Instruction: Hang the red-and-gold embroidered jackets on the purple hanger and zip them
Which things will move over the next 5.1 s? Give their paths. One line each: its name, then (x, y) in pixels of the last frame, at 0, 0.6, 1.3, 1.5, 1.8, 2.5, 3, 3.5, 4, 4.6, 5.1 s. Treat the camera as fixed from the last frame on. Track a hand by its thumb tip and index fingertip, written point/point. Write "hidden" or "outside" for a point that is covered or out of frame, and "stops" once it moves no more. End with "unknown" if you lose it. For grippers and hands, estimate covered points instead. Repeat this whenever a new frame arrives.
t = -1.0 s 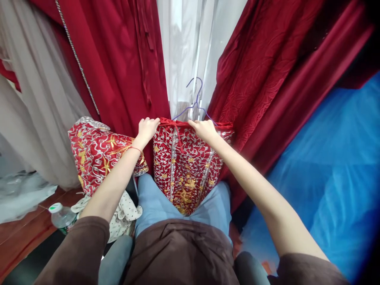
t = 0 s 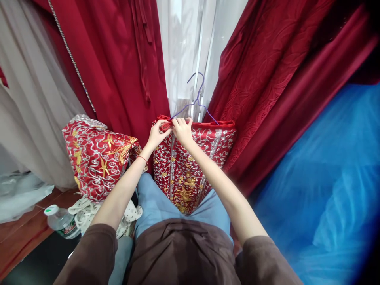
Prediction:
red embroidered skirt with plain red waistband: (190, 166) (189, 167) (189, 167) (189, 167) (189, 167) (189, 165) (191, 164) (188, 165) (189, 162) (183, 164) (220, 144)
red-and-gold embroidered jacket: (97, 158) (97, 158) (97, 158) (97, 158) (97, 158) (97, 158) (97, 158) (97, 158) (97, 158) (92, 164) (103, 175)
left hand: (171, 129)/(169, 123) (160, 131)/(161, 132) (171, 126)/(173, 127) (170, 125)/(170, 129) (170, 127)/(170, 132) (174, 122)/(175, 124) (169, 125)/(168, 127) (163, 122)/(165, 118) (159, 118)/(158, 119) (131, 154)/(127, 136) (163, 119)/(160, 125)
right hand: (174, 126)/(172, 121) (174, 124)/(172, 124) (175, 131)/(174, 130) (179, 127)/(180, 129) (186, 118)/(184, 129) (180, 125)/(178, 126) (188, 125)/(185, 124) (209, 123)/(213, 119) (220, 122)/(221, 124) (194, 130)/(197, 117) (136, 169)/(130, 171)

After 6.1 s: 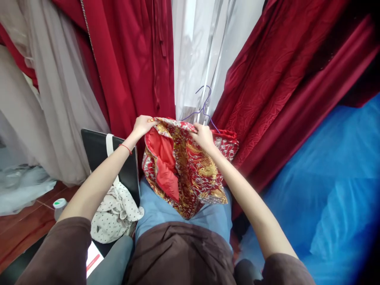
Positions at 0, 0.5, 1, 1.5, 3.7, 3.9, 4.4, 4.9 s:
purple hanger: (201, 111) (202, 110) (209, 107) (207, 111) (201, 110) stops
red embroidered skirt with plain red waistband: (226, 150) (195, 165) (195, 166) (195, 167) (194, 168) stops
red-and-gold embroidered jacket: (181, 165) (152, 144) (150, 144) (159, 129) (199, 122) (197, 122) (193, 115) (188, 116)
left hand: (159, 122)/(155, 126) (137, 98)/(134, 97) (135, 92)/(130, 93) (167, 83)/(161, 82) (186, 119)/(182, 123) (182, 120)/(183, 120) (179, 105)/(183, 97) (167, 113)/(162, 112)
right hand: (191, 131)/(191, 131) (168, 128)/(172, 117) (180, 122)/(188, 135) (175, 136)/(176, 132) (201, 118)/(208, 127) (200, 120)/(205, 126) (204, 106)/(209, 116) (202, 109)/(207, 120)

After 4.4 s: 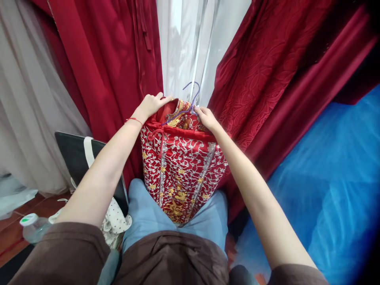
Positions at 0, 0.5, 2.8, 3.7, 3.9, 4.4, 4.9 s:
purple hanger: (191, 108) (190, 110) (190, 110) (191, 109) (192, 109) (193, 107) (195, 98)
red embroidered skirt with plain red waistband: (181, 173) (180, 173) (190, 176) (191, 177) (191, 177) (191, 176) (193, 174)
red-and-gold embroidered jacket: (178, 115) (173, 117) (153, 159) (155, 161) (156, 160) (157, 162) (158, 165)
left hand: (166, 104)/(170, 96) (154, 113)/(149, 112) (171, 128)/(157, 116) (190, 126)/(176, 125) (191, 125)/(176, 125) (183, 113)/(181, 111) (200, 115)/(201, 117)
right hand: (193, 105)/(199, 115) (191, 108)/(197, 120) (193, 121)/(195, 124) unknown

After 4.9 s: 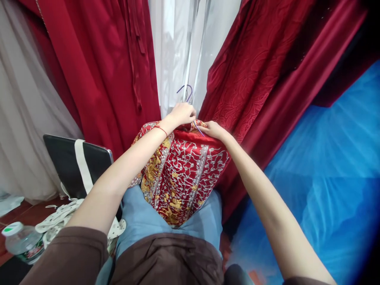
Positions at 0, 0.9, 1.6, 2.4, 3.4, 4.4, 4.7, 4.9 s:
purple hanger: (188, 101) (186, 104) (185, 102) (183, 105) (182, 112) stops
red embroidered skirt with plain red waistband: (187, 174) (186, 177) (188, 178) (189, 180) (187, 184) (187, 189) (191, 188) (191, 187)
red-and-gold embroidered jacket: (152, 166) (150, 147) (150, 147) (151, 155) (156, 157) (159, 157) stops
left hand: (193, 117)/(194, 118) (197, 120)/(194, 118) (197, 121)/(194, 120) (203, 120)/(195, 123) (207, 156)/(202, 149) stops
right hand: (195, 127)/(203, 133) (199, 125)/(205, 128) (199, 129)/(200, 134) (218, 142)/(217, 141) (219, 175)/(219, 172) (242, 196)/(239, 196) (222, 183)/(227, 179) (215, 185)/(216, 183)

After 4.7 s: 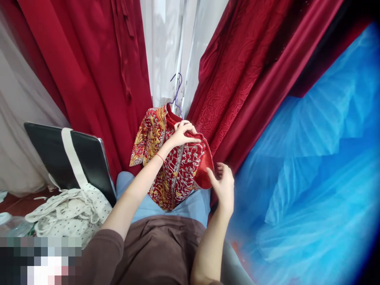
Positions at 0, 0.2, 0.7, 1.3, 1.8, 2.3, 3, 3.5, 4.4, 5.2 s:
red embroidered skirt with plain red waistband: (181, 170) (181, 170) (186, 172) (188, 172) (187, 170) (179, 168) (162, 195) stops
red-and-gold embroidered jacket: (153, 144) (152, 143) (154, 141) (155, 144) (155, 146) (154, 147) (165, 149) (167, 149) (170, 148) (172, 145)
left hand: (199, 142)/(194, 136) (198, 142)/(193, 136) (201, 140)/(196, 134) (202, 136)/(199, 127) (196, 142)/(201, 132) (178, 133)/(179, 122) (162, 111)/(153, 113) (160, 110)/(153, 117) (164, 154)/(156, 149) (169, 171)/(169, 172)
right hand: (211, 168)/(216, 165) (205, 171)/(206, 169) (233, 175)/(227, 178) (190, 164)/(195, 166) (223, 131)/(216, 136) (204, 145)/(200, 150) (174, 135)/(175, 136) (173, 148)/(174, 148) (171, 161)/(175, 160) (165, 180)/(166, 178)

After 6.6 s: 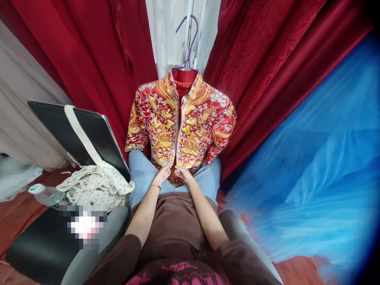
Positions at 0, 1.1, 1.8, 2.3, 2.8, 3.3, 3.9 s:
left hand: (171, 163)/(169, 165) (175, 167)/(173, 168) (175, 167)/(174, 168) (175, 168)/(174, 169) (176, 169)/(174, 169) (177, 169)/(175, 168) (173, 168)/(174, 167)

